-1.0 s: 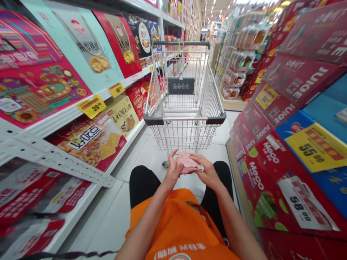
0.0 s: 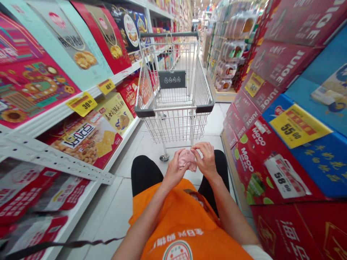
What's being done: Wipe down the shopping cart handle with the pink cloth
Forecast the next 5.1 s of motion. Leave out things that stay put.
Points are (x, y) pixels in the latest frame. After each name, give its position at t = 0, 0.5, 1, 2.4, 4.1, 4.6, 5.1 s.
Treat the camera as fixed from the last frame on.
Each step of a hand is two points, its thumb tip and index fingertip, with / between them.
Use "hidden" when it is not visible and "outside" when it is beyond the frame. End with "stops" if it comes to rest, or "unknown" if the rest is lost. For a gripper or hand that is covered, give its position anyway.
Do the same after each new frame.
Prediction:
pink cloth: (187, 159) (188, 164) (187, 161) (178, 156) (173, 159) (174, 161) (178, 162)
left hand: (190, 163)/(186, 151) (194, 167)/(192, 156) (189, 160)/(184, 151) (174, 153)/(172, 149) (173, 155)/(179, 155) (172, 157)/(177, 160) (180, 161)/(180, 157)
right hand: (191, 150)/(189, 152) (191, 158)/(190, 161) (204, 155)/(202, 152) (179, 142)/(184, 152) (176, 161)/(179, 152) (178, 171)/(174, 168) (179, 163)/(184, 153)

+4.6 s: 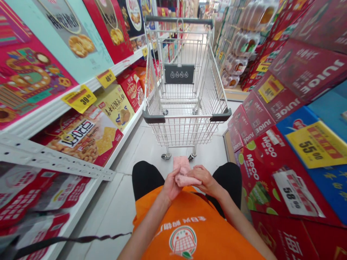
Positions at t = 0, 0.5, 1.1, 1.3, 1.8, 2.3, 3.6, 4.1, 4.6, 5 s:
pink cloth: (184, 170) (189, 173) (193, 167) (193, 167) (198, 165) (212, 131) (212, 80) (218, 105) (197, 116) (216, 117)
left hand: (182, 166)/(186, 168) (193, 174)/(190, 166) (191, 157)/(192, 157) (192, 157)/(192, 159) (194, 155)/(195, 156) (210, 129)/(210, 126) (205, 111)/(195, 123) (197, 111)/(192, 118) unknown
right hand: (189, 184)/(185, 178) (190, 174)/(194, 161) (197, 173)/(196, 172) (196, 172)/(193, 173) (204, 169)/(203, 152) (214, 138)/(208, 119) (206, 82)/(209, 79) (213, 105)/(212, 106) (198, 113)/(196, 114) (212, 109)/(213, 110)

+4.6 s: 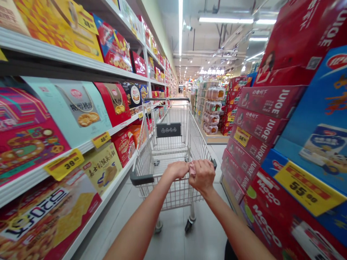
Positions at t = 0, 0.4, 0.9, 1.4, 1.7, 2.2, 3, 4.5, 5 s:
pink cloth: (192, 169) (210, 167) (179, 169) (188, 169) (175, 160) (185, 183) (168, 185) (157, 202) (173, 207)
metal shopping cart: (171, 149) (174, 149) (179, 148) (177, 148) (176, 148) (170, 154) (164, 157) (160, 163) (160, 165)
right hand: (192, 166)/(191, 167) (205, 161)/(205, 160) (176, 165)/(180, 167) (208, 151)/(203, 149) (209, 149)/(214, 162) (184, 157)/(193, 165) (178, 159)/(184, 170) (180, 161)/(187, 174) (179, 162)/(185, 175)

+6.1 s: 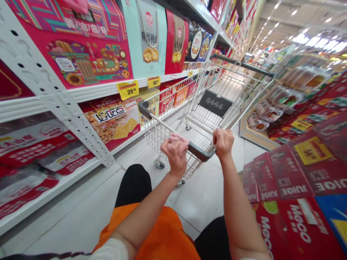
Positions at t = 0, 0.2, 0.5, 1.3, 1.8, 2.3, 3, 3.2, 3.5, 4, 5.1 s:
pink cloth: (177, 144) (164, 139) (191, 162) (173, 151) (192, 167) (187, 164) (189, 159) (182, 161) (187, 162) (176, 151) (179, 167)
left hand: (181, 146)/(178, 144) (172, 139)/(169, 137) (189, 161)/(188, 159) (181, 154)/(179, 151) (198, 168)/(197, 169) (193, 169)/(192, 166) (192, 163)/(192, 161) (186, 162)/(186, 160) (191, 165)/(190, 163) (181, 156)/(179, 153) (185, 168)/(182, 168)
right hand: (218, 130)/(216, 145) (218, 129)/(214, 145) (219, 130)/(216, 145) (220, 130)/(215, 145) (223, 130)/(218, 146) (225, 130)/(219, 146) stops

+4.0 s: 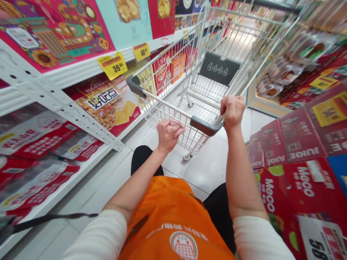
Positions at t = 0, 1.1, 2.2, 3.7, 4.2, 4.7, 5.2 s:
pink cloth: (175, 128) (181, 143) (191, 137) (157, 101) (163, 102) (189, 119) (169, 110)
left hand: (181, 132)/(179, 129) (187, 144)/(185, 144) (195, 139)/(195, 136) (167, 103)/(163, 96) (168, 104)/(166, 102) (190, 119)/(187, 117) (176, 116)/(173, 110)
right hand: (230, 95)/(223, 116) (230, 96)/(223, 117) (199, 107)/(204, 117) (223, 118)/(223, 123) stops

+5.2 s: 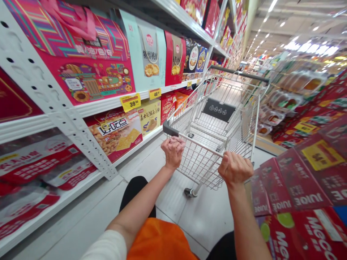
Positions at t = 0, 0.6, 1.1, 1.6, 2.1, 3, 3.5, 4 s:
pink cloth: (175, 144) (170, 144) (165, 143) (172, 148) (184, 156) (204, 167) (195, 171) (183, 169)
metal shopping cart: (211, 131) (213, 128) (213, 126) (215, 126) (216, 126) stops
left hand: (181, 150)/(179, 144) (175, 148)/(175, 148) (171, 146)/(169, 145) (175, 151)/(174, 150) (189, 158)/(188, 155) (206, 171)/(206, 169) (199, 175)/(199, 175) (188, 171)/(187, 171)
right hand: (224, 156)/(225, 161) (224, 158)/(225, 163) (227, 159)/(228, 164) (228, 159)/(228, 164) (230, 160)/(230, 166) (235, 163)/(233, 168) stops

